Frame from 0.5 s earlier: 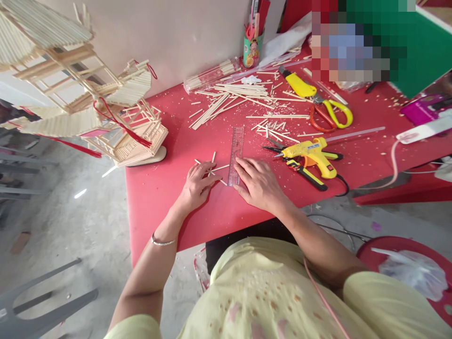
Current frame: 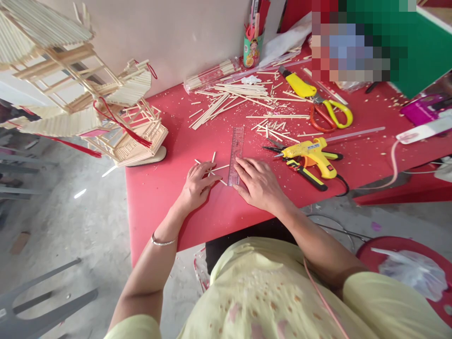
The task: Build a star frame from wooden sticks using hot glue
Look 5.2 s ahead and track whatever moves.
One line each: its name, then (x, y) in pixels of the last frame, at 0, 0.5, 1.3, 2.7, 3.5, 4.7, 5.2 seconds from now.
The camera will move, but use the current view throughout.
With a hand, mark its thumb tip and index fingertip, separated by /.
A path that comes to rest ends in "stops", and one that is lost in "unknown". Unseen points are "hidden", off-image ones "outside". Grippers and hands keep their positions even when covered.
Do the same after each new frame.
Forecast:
clear plastic ruler: (236, 156) (236, 156) (236, 156) (239, 196) (237, 194) (237, 190) (237, 190)
left hand: (212, 181)/(221, 178) (212, 181)/(221, 178) (212, 181)/(222, 178) (202, 184)/(220, 179) (204, 184)/(221, 178) (207, 184)/(221, 179) (208, 184)/(220, 178)
right hand: (236, 184)/(233, 165) (236, 184)/(233, 164) (235, 184)/(234, 165) (226, 210)/(231, 199) (223, 203)/(230, 196) (231, 197)/(227, 192) (232, 197)/(228, 192)

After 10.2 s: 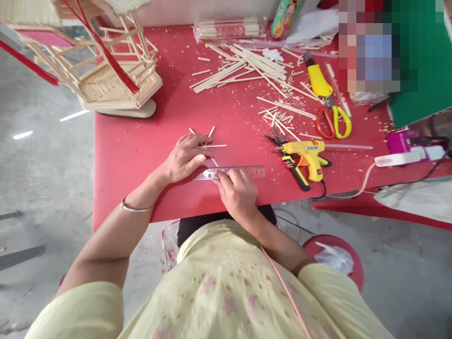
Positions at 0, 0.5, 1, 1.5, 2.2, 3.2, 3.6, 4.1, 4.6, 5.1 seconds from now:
left hand: (205, 157)/(214, 156) (205, 158)/(214, 157) (204, 158)/(214, 158) (206, 156)/(214, 157) (203, 158)/(214, 156) (202, 159)/(212, 136) stops

